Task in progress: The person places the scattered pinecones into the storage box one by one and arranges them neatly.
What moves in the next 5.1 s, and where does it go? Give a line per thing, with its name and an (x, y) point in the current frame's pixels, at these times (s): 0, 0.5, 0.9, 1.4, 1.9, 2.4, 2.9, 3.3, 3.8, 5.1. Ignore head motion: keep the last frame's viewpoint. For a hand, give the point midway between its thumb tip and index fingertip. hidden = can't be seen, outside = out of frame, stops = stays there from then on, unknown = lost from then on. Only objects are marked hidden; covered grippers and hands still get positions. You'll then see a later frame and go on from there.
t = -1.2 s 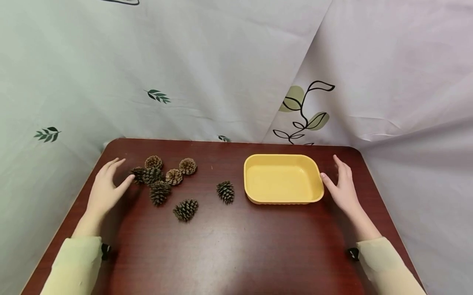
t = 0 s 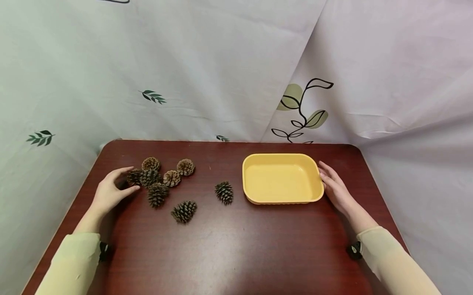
small brown pinecone: (135, 176) (134, 176) (133, 176) (131, 174) (137, 166) (161, 159) (195, 160) (222, 162) (249, 172) (257, 191)
left hand: (127, 178) (129, 178) (125, 177) (120, 175) (126, 167) (150, 158) (187, 160) (214, 162) (244, 173) (252, 195)
right hand: (317, 169) (313, 172) (312, 176) stops

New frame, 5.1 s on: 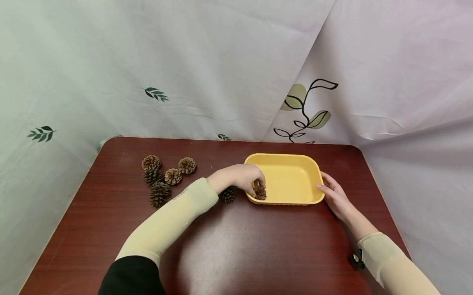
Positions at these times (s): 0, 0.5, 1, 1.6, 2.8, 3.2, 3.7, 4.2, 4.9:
dark pinecone: (228, 195) (228, 195) (228, 195) (228, 195) (229, 195) (225, 192) (223, 181) (242, 171) (273, 178)
left hand: (253, 194) (254, 193) (249, 179) (226, 183) (225, 198) (223, 194) (224, 183) (242, 172) (274, 179)

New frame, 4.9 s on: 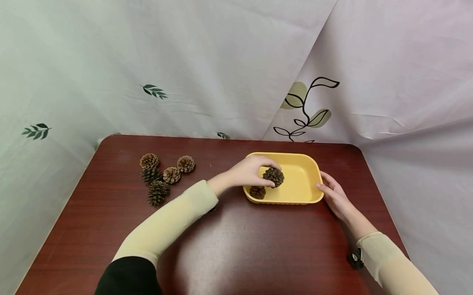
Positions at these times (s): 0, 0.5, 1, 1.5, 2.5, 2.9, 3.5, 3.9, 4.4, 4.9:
dark pinecone: (273, 177) (278, 184) (277, 186) (277, 191) (275, 192) (271, 191) stops
left hand: (274, 179) (278, 186) (278, 190) (276, 194) (273, 195) (267, 193) (267, 194) (265, 188) (248, 178) (223, 183)

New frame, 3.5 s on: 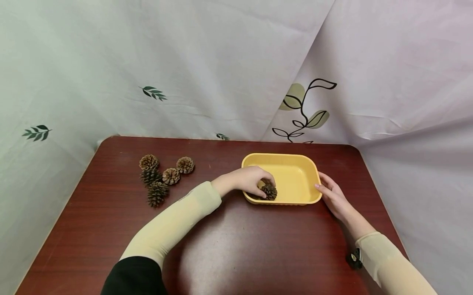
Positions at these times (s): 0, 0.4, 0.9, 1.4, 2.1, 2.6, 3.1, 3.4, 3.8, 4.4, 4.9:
long dark pinecone: (186, 206) (186, 206) (186, 206) (186, 206) (186, 206) (186, 206) (195, 207) (195, 206) (198, 205) (209, 194) (219, 177)
left hand: (266, 194) (264, 188) (247, 178) (222, 184) (198, 199) (192, 207) (191, 211) (191, 211) (192, 210) (203, 195) (217, 180)

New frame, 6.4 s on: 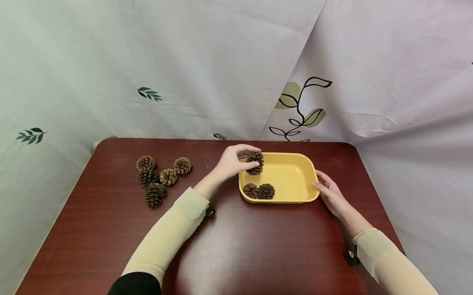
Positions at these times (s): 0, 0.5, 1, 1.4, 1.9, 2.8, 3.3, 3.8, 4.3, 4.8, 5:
long dark pinecone: (255, 163) (275, 168) (285, 176) (286, 183) (284, 186) (282, 188) stops
left hand: (255, 157) (277, 164) (288, 174) (288, 182) (287, 187) (285, 188) (285, 187) (285, 184) (265, 181) (237, 177) (224, 172)

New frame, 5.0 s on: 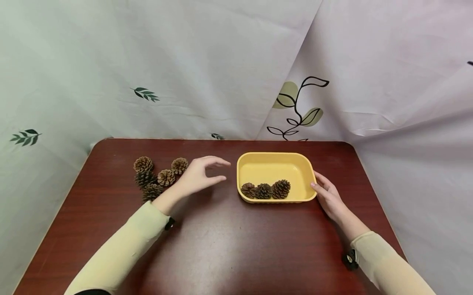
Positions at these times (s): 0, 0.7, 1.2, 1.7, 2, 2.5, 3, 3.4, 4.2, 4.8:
large dark pinecone: (152, 193) (152, 193) (152, 193) (152, 193) (152, 193) (152, 193) (153, 194) (153, 194) (153, 194) (169, 188)
left hand: (222, 172) (176, 167) (149, 177) (134, 191) (130, 195) (135, 201) (141, 200) (140, 200) (139, 200) (156, 193)

